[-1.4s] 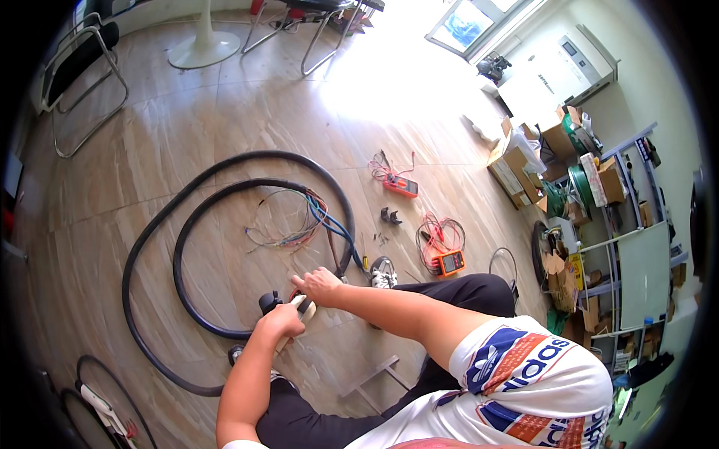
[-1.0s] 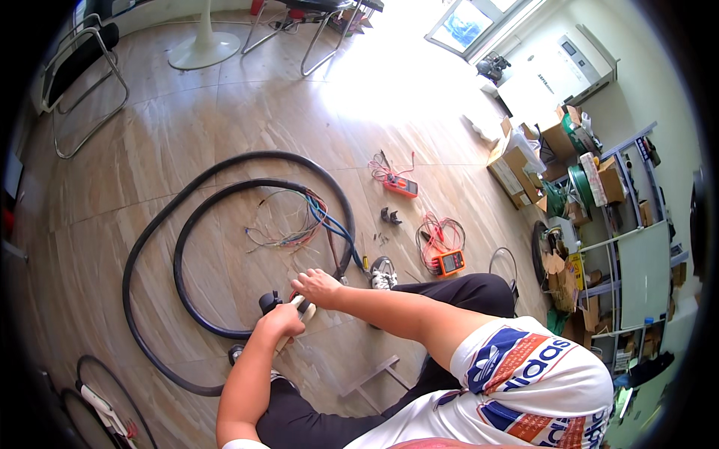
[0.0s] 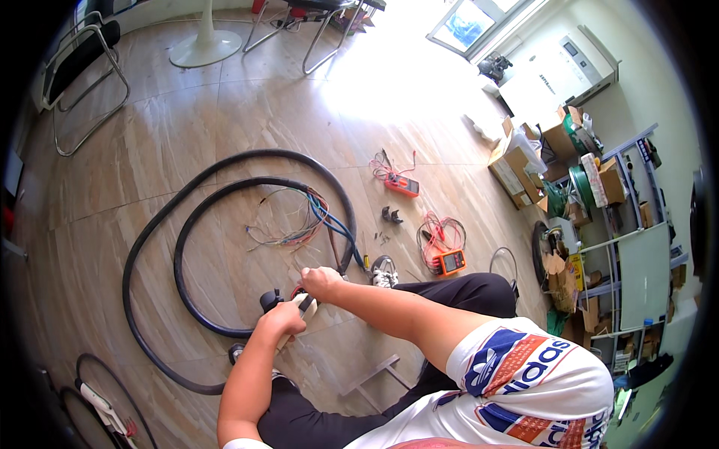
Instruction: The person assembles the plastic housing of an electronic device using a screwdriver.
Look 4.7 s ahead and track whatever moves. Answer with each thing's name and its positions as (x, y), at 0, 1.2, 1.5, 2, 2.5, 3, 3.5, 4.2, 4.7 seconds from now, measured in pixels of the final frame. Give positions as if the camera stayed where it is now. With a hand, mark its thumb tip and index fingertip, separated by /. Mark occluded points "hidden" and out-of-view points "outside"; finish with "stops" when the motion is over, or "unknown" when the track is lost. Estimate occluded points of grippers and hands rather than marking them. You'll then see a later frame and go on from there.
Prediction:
right hand: (308, 288)/(307, 283) (303, 286)/(304, 282) (298, 290)/(299, 284) (305, 290)/(306, 281) (300, 291)/(297, 280) (297, 283)/(314, 284) (302, 292)/(305, 289) (303, 295)/(307, 292) (290, 293)/(307, 290)

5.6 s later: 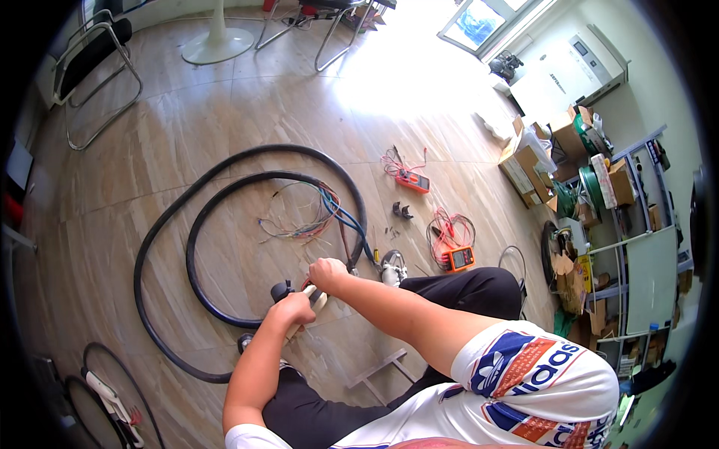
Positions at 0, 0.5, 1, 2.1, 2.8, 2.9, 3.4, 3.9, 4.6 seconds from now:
right hand: (312, 279)/(318, 279) (309, 283)/(306, 280) (313, 279)/(310, 271) (305, 284)/(304, 273) (308, 280)/(305, 272) (307, 280)/(306, 272) (313, 274)/(310, 261) (316, 274)/(316, 266) (320, 276)/(323, 273)

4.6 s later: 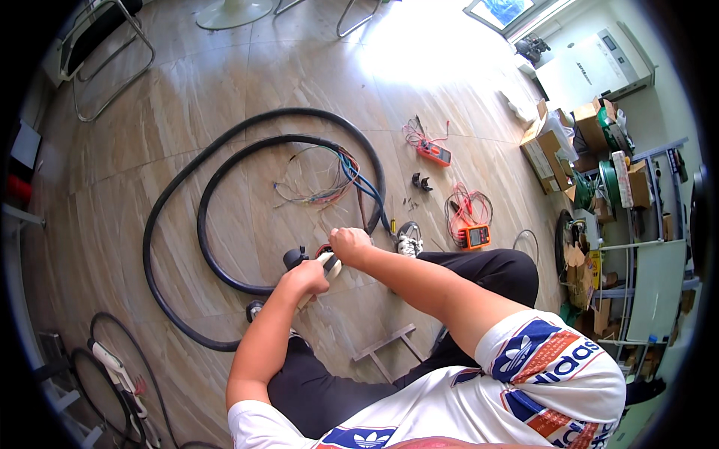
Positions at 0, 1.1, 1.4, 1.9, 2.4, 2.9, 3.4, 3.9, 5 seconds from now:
left hand: (317, 285)/(314, 287) (315, 292)/(312, 291) (310, 289)/(305, 276) (310, 287)/(307, 271) (311, 287)/(308, 272) (312, 287)/(308, 272) (312, 287)/(306, 271) (311, 288)/(306, 272) (318, 287)/(318, 289)
right hand: (336, 244)/(339, 241) (339, 244)/(341, 237) (345, 233)/(349, 233) (346, 241)/(347, 235) (345, 241)/(348, 236) (344, 239)/(348, 237) (344, 241)/(348, 239) (329, 252)/(338, 252) (335, 246)/(337, 244)

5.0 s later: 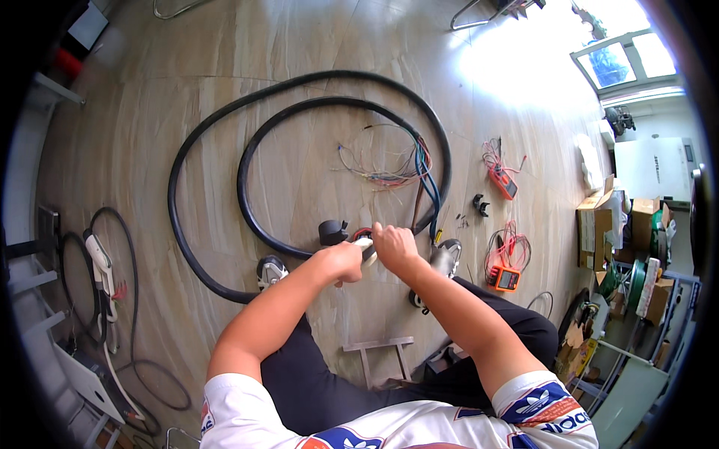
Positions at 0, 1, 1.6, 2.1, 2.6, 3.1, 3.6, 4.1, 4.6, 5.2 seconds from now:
white and black EV charging gun: (363, 251) (363, 250) (361, 248) (360, 251) (362, 252) (362, 252) (360, 253) (358, 257) (356, 257) (344, 263)
orange and black screwdriver: hidden hidden hidden hidden hidden hidden (340, 232) (338, 200) stops
left hand: (347, 271)/(345, 272) (346, 271)/(343, 271) (346, 271)/(344, 270) (345, 271)/(342, 271) (346, 271)/(342, 272) (345, 272)/(341, 272) (343, 274)/(338, 273) (344, 275)/(338, 260) (353, 278)/(342, 249) (366, 226)/(366, 223)
right hand: (378, 235)/(382, 233) (375, 242)/(374, 233) (378, 237)/(379, 227) (375, 238)/(383, 227) (383, 241)/(382, 231) (386, 237)/(389, 223) (387, 248)/(381, 232) (365, 259)/(345, 278) (360, 262)/(328, 253) (354, 261)/(322, 263)

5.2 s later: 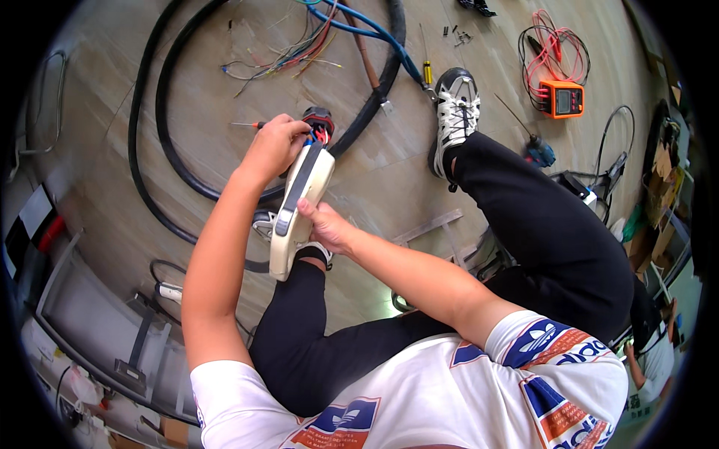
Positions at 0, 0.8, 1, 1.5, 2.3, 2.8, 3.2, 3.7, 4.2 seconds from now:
white and black EV charging gun: (302, 198) (295, 196) (294, 196) (297, 194) (305, 198) (292, 196) (303, 184) (310, 180) (309, 181)
orange and black screwdriver: (257, 125) (257, 125) (257, 125) (248, 135) (228, 158) (248, 240) (293, 168) (299, 164) (299, 161)
left hand: (303, 135)/(305, 128) (303, 135)/(303, 133) (301, 138)/(302, 133) (286, 124)/(285, 118) (244, 149)/(233, 146) (256, 247)/(238, 227) (295, 174)/(278, 164) (305, 166)/(288, 163) (299, 158)/(282, 168)
right hand: (302, 199)/(288, 203) (285, 199)/(279, 205) (284, 199)/(278, 203) (287, 198)/(281, 204) (310, 195)/(288, 200) (294, 194)/(280, 197) (292, 198)/(280, 204) stops

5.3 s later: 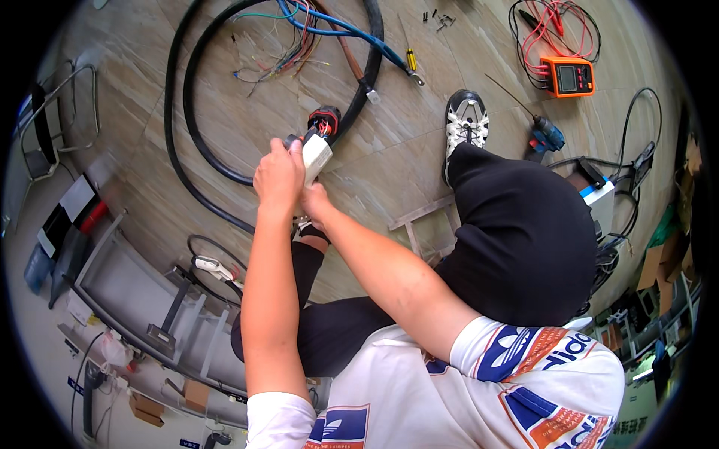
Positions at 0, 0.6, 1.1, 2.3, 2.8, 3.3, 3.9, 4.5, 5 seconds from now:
orange and black screwdriver: (294, 141) (295, 142) (297, 143) (299, 137) (298, 139) (301, 136) (296, 138) (306, 108) (322, 106)
left hand: (296, 153)/(279, 148) (294, 147)/(276, 142) (296, 144)/(280, 144) (292, 133)/(277, 125) (292, 141)/(276, 131) (292, 143)/(276, 139) (287, 138)/(277, 150) (315, 125)/(302, 125) (314, 120)/(306, 117)

